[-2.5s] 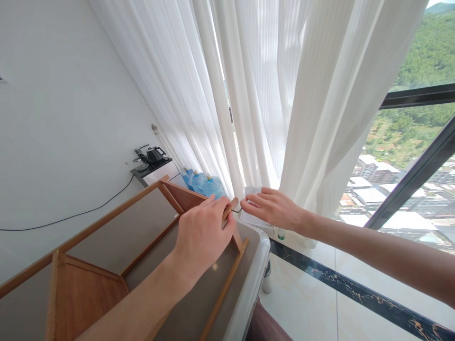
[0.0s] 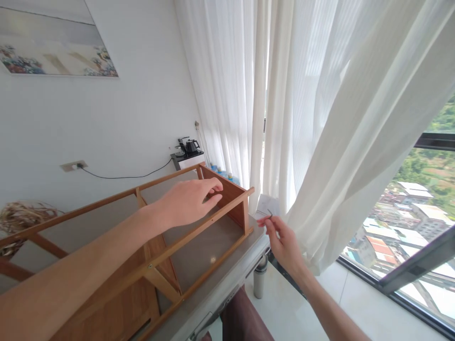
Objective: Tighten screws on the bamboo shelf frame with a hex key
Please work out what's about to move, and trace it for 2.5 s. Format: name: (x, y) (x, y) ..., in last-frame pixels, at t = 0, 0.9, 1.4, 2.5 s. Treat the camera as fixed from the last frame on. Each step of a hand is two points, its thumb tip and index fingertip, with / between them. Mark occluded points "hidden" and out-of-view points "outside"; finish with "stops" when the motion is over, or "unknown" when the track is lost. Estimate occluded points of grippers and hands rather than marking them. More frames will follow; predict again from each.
small metal hex key: (269, 214) (252, 199) (252, 199) (257, 202)
bamboo shelf frame: (146, 246) (160, 216) (160, 217) (167, 225)
left hand: (220, 194)/(221, 193) (245, 193)/(243, 193) (245, 193)/(243, 193) (184, 218)/(183, 214)
right hand: (268, 222)/(261, 226) (257, 202)/(251, 202) (258, 201)/(253, 203) (258, 208)/(254, 208)

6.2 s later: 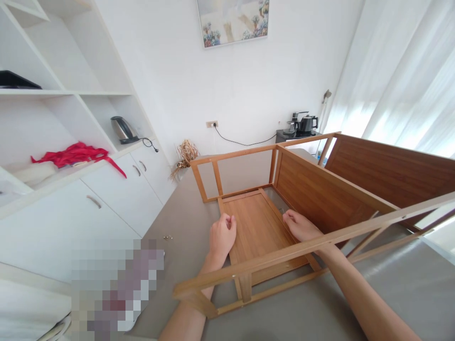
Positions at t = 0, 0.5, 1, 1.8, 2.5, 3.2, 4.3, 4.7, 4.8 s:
small metal hex key: hidden hidden (291, 197) (273, 193) (273, 194) (277, 195) (275, 198) stops
bamboo shelf panel: (259, 234) (264, 232) (267, 224) (246, 231) (264, 238) (302, 234) hidden hidden hidden
bamboo shelf frame: (316, 208) (316, 208) (316, 208) (316, 208) (316, 208) (316, 208) (329, 207) stops
left hand: (232, 218)/(232, 225) (234, 219)/(234, 226) (227, 216)/(227, 221) (228, 214)/(226, 216) (226, 215)/(226, 216) (298, 266)/(281, 238) (283, 251)/(283, 257) (286, 259)/(284, 259) (283, 255)/(281, 255)
right hand: (284, 216)/(289, 225) (286, 215)/(290, 223) (293, 200)/(294, 211) (274, 196)/(275, 207) (275, 197)/(272, 208) (281, 201)/(277, 210) (278, 202)/(275, 212) stops

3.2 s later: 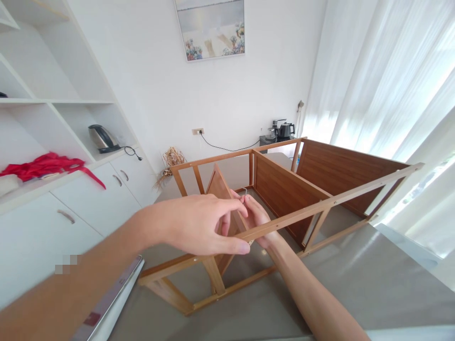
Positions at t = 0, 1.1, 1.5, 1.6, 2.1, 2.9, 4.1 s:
bamboo shelf panel: (227, 210) (219, 205) (221, 204) (222, 203) (223, 206) (227, 229) (222, 221)
left hand: (248, 245)/(242, 227) (244, 239)/(244, 244) (245, 245)/(244, 245) (244, 242)/(244, 243) (243, 244)/(242, 245) (254, 220)/(245, 228) (257, 221)/(243, 227)
right hand: (247, 197)/(245, 206) (245, 199)/(243, 208) (244, 200)/(242, 210) (244, 200)/(243, 210) (244, 201)/(242, 211) (243, 203)/(243, 211) (245, 210)/(242, 214)

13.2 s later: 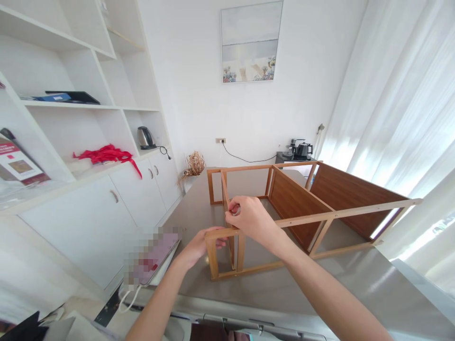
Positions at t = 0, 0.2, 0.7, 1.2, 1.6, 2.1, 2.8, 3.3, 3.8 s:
small metal hex key: (235, 208) (235, 208) (243, 194) (263, 215) (256, 234) (252, 239) (245, 241) (250, 240) (252, 247)
small metal screw: hidden hidden hidden (216, 235) (226, 243) (235, 242) (238, 240) (245, 245) hidden
left hand: (222, 236)/(226, 232) (218, 233)/(222, 230) (210, 218)/(213, 216) (211, 237)/(218, 232) (222, 247)/(230, 236) (229, 241)/(235, 239) (233, 236)/(236, 239) (238, 239)/(242, 245) (240, 244)/(245, 247)
right hand: (232, 214)/(232, 216) (232, 215)/(232, 216) (241, 200)/(239, 210) (272, 224)/(260, 230) (267, 242)/(260, 242) (262, 239)/(261, 246) (256, 238)/(252, 248) (262, 236)/(254, 245) (264, 246)/(258, 255)

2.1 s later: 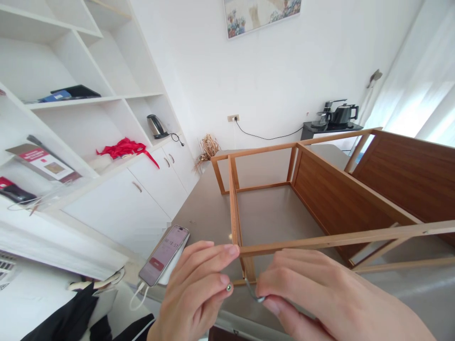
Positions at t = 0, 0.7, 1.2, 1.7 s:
small metal hex key: (255, 294) (241, 295) (251, 294) (254, 307)
small metal screw: (229, 287) (231, 286) (243, 296) hidden
left hand: (220, 280)/(227, 283) (224, 279)/(230, 282) (233, 285)/(239, 292) (236, 293)/(244, 298)
right hand: (273, 298)/(270, 313) (261, 295)/(255, 307) (273, 295)/(258, 302) (276, 318)/(266, 322)

